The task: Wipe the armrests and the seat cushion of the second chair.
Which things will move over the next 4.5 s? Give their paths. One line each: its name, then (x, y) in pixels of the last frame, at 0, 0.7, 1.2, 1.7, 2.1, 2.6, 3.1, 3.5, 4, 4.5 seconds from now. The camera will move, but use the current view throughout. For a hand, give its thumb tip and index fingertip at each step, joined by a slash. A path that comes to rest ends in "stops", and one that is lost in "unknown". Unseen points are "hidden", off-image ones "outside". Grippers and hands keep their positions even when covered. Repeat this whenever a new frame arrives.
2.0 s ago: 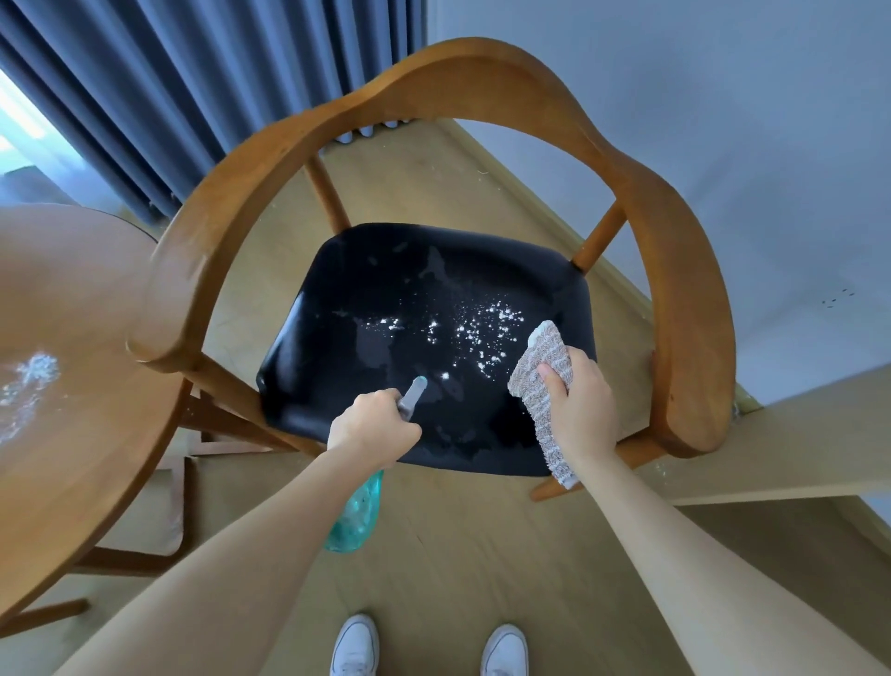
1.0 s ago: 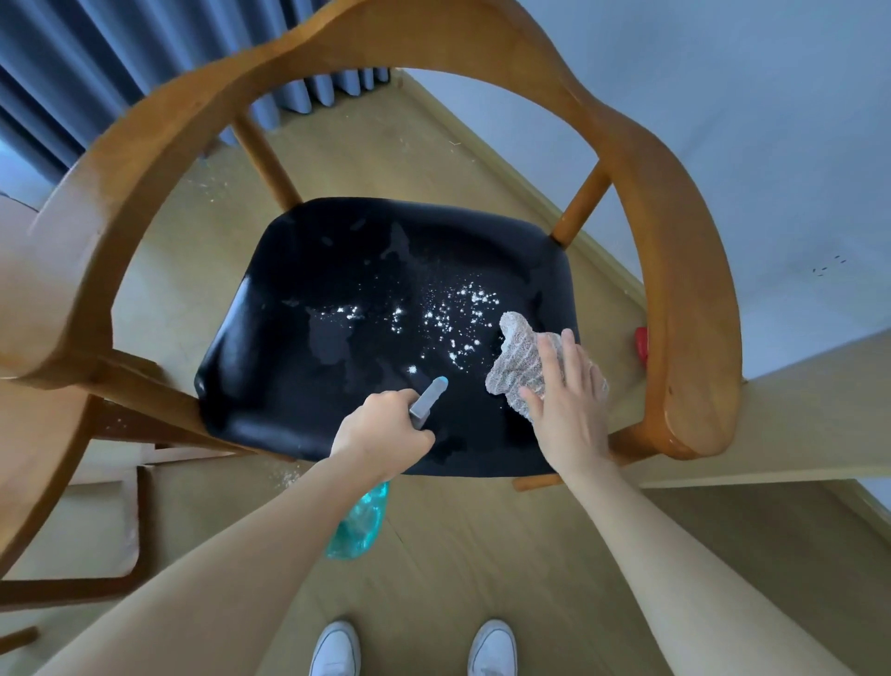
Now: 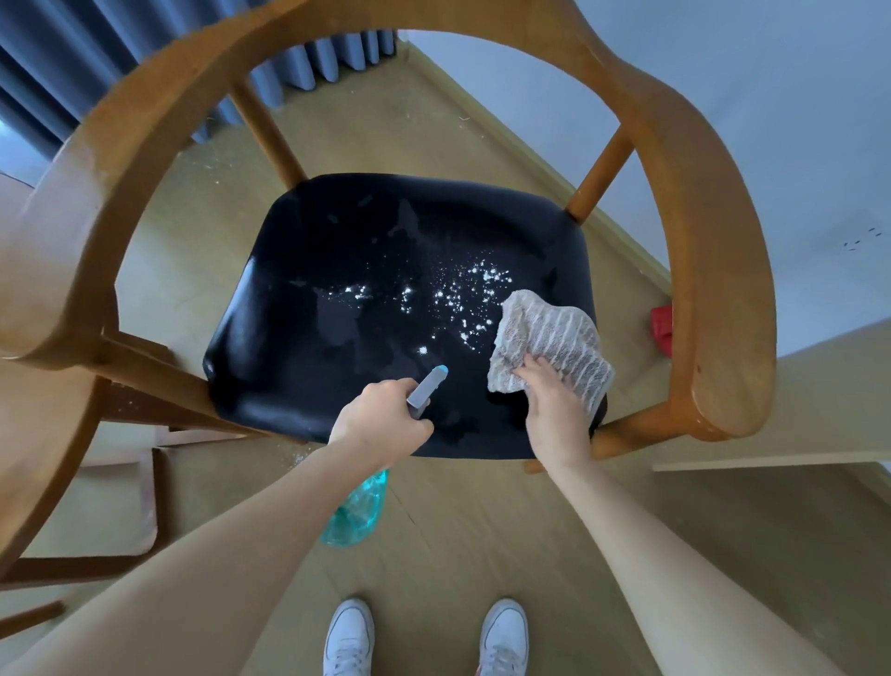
teal spray bottle with grey nozzle: (363, 492) (378, 476) (319, 482) (193, 521) (129, 560) (171, 548) (306, 534) (349, 530) (348, 505) (236, 521)
grey striped cleaning cloth: (551, 351) (541, 354) (513, 382) (361, 397) (291, 380) (329, 386) (478, 395) (549, 383) (549, 359) (499, 370)
left hand: (415, 420)/(418, 414) (422, 397)/(428, 390) (367, 402)/(377, 391) (241, 429)/(249, 419) (171, 467)/(179, 450) (224, 449)/(221, 430) (343, 446)/(353, 426) (382, 441)/(390, 425) (376, 420)/(381, 407) (285, 431)/(288, 416)
right hand: (533, 386)/(515, 364) (486, 351)/(526, 304) (475, 364)/(488, 341) (318, 381)/(332, 354) (242, 374)/(255, 343) (275, 402)/(284, 359) (438, 412)/(448, 385) (511, 384)/(527, 354) (514, 350)/(534, 320) (461, 360)/(482, 334)

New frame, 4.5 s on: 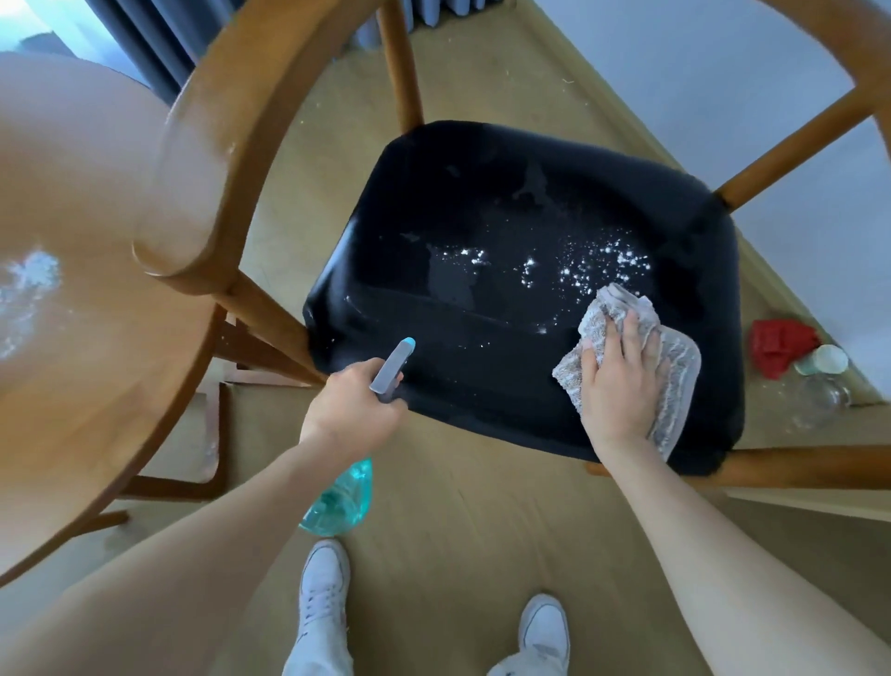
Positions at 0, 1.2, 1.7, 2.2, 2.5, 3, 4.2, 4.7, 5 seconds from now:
teal spray bottle with grey nozzle: (345, 484) (288, 493) (389, 454) (426, 405) (358, 350) (319, 376) (417, 413) (320, 398) (270, 458)
grey striped cleaning cloth: (629, 367) (478, 319) (639, 329) (684, 304) (617, 266) (463, 246) (691, 326) (615, 372) (479, 368)
left hand: (400, 396)/(404, 380) (344, 401)/(340, 373) (436, 375)/(445, 353) (457, 329)/(468, 315) (403, 277)/(412, 264) (357, 306)/(363, 280) (467, 340)/(473, 324) (377, 327)/(388, 311) (326, 377)/(335, 353)
right hand: (586, 348)/(611, 323) (441, 324)/(440, 283) (601, 327)/(610, 288) (649, 282)/(675, 257) (580, 249)/(603, 224) (420, 240)/(430, 203) (654, 315)/(674, 284) (573, 357)/(596, 321) (437, 386)/(448, 335)

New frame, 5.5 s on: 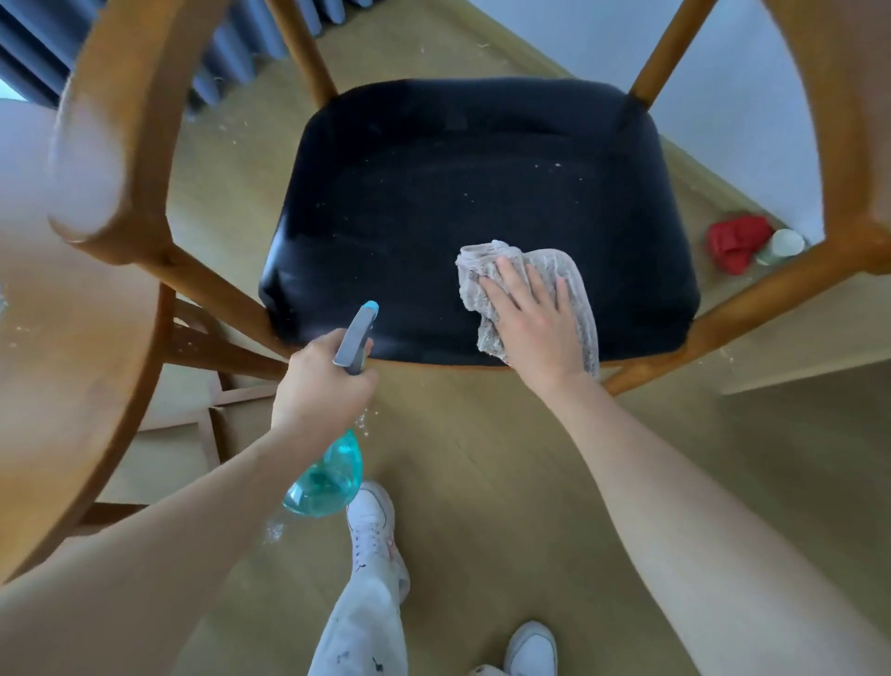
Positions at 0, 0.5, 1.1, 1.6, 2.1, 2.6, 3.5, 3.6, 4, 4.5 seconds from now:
teal spray bottle with grey nozzle: (331, 459) (386, 383) (324, 229) (351, 215) (317, 213) (298, 277) (252, 487) (259, 492) (355, 415) (428, 323)
grey striped cleaning cloth: (529, 305) (609, 287) (610, 192) (592, 124) (461, 103) (340, 161) (353, 307) (366, 313) (495, 275) (600, 234)
left hand: (366, 367)/(373, 354) (424, 304)/(432, 289) (363, 160)/(373, 144) (370, 156)/(375, 142) (321, 142)/(311, 133) (292, 209)/(282, 187) (256, 380)/(241, 363) (268, 382)/(245, 359) (365, 319)/(362, 295) (449, 234)/(446, 224)
right hand: (509, 320)/(491, 273) (571, 288)/(580, 255) (573, 176)/(596, 153) (554, 114)/(571, 91) (422, 104)/(422, 73) (298, 176)/(287, 158) (321, 346)/(286, 313) (346, 359)/(304, 328) (466, 299)/(448, 271) (561, 231)/(567, 195)

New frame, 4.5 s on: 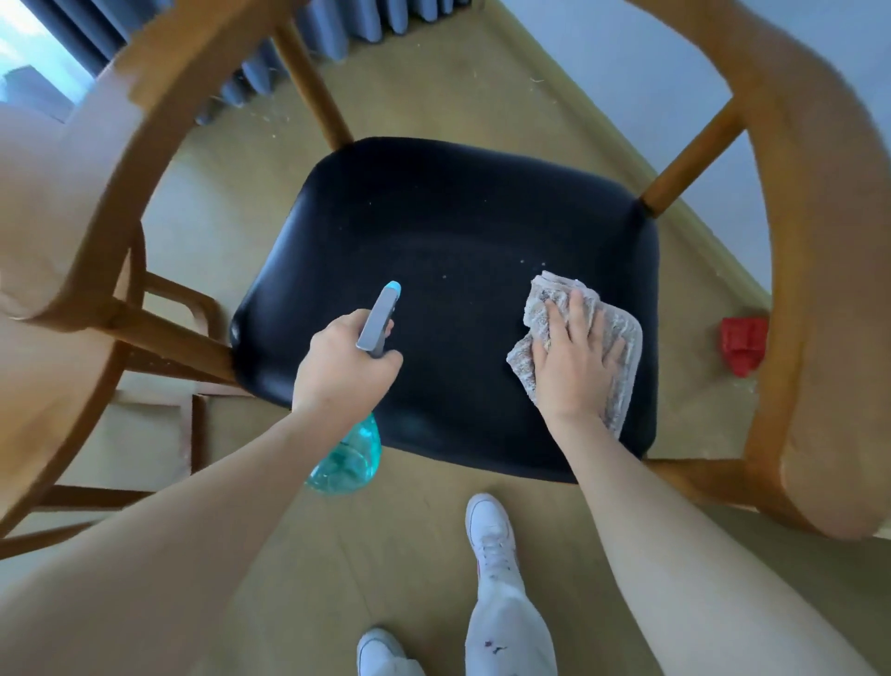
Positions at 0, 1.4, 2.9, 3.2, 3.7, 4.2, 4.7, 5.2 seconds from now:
teal spray bottle with grey nozzle: (349, 442) (309, 459) (231, 482) (203, 522) (253, 358) (252, 365) (199, 544) (270, 544)
grey striped cleaning cloth: (578, 348) (498, 381) (416, 350) (402, 379) (381, 227) (374, 203) (352, 349) (463, 418)
left hand: (392, 355)/(398, 338) (347, 361)/(348, 339) (263, 366)/(240, 342) (233, 411)/(230, 385) (276, 273)/(258, 251) (266, 277)/(252, 260) (220, 435)/(209, 427) (307, 442)/(309, 418)
right hand: (539, 337)/(555, 300) (454, 402)/(461, 357) (372, 365)/(358, 321) (359, 391)/(343, 347) (337, 234)/(332, 201) (332, 213)/(326, 184) (308, 366)/(294, 326) (466, 452)/(407, 411)

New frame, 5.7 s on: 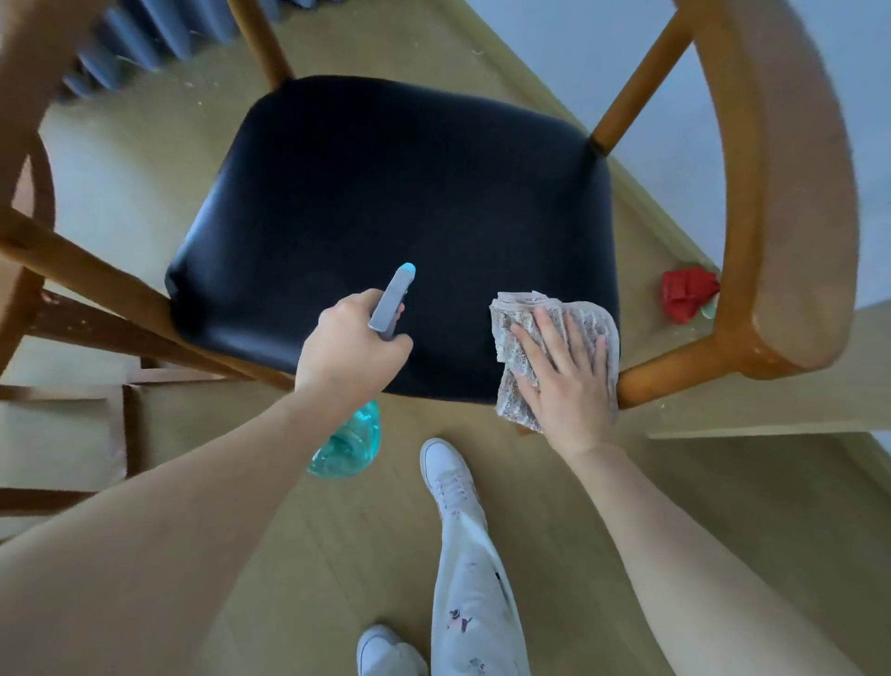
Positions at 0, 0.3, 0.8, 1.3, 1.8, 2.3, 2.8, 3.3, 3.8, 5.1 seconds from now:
teal spray bottle with grey nozzle: (354, 425) (369, 368) (388, 232) (355, 227) (306, 281) (290, 197) (222, 292) (166, 491) (172, 420) (283, 223)
grey striped cleaning cloth: (555, 357) (563, 325) (567, 189) (557, 151) (438, 223) (411, 112) (385, 170) (339, 343) (281, 279) (426, 104)
left hand: (395, 335)/(404, 318) (415, 284)/(424, 267) (424, 153)/(428, 141) (375, 145)/(377, 132) (333, 192)/(336, 176) (311, 118)/(308, 112) (234, 186)/(210, 165) (184, 362)/(174, 339) (169, 305)/(153, 280) (295, 155)/(287, 126)
right hand: (522, 368)/(522, 326) (520, 326)/(531, 291) (536, 171)/(556, 143) (527, 130)/(545, 105) (392, 227)/(393, 178) (366, 107)/(368, 76) (339, 178)/(331, 139) (290, 371)/(265, 320) (225, 302)/(196, 259) (390, 98)/(386, 76)

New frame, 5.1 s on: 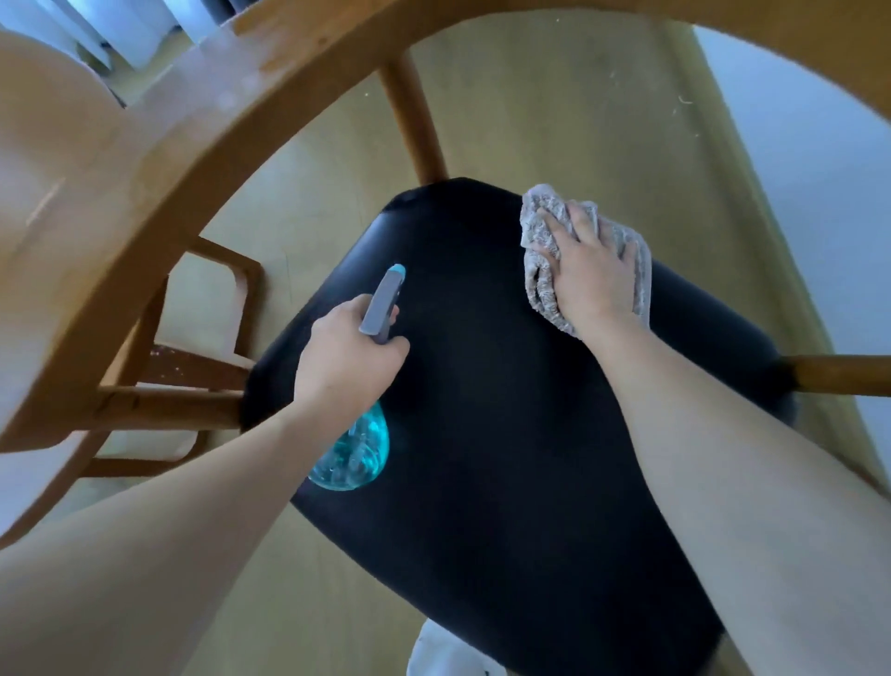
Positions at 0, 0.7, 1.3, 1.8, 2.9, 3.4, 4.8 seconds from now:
teal spray bottle with grey nozzle: (355, 433) (208, 647) hidden hidden outside outside outside
grey striped cleaning cloth: (582, 259) (555, 528) hidden hidden hidden hidden hidden
left hand: (400, 336)/(399, 317) (301, 508)/(303, 487) unknown
right hand: (541, 245)/(547, 209) (545, 504)/(560, 452) unknown

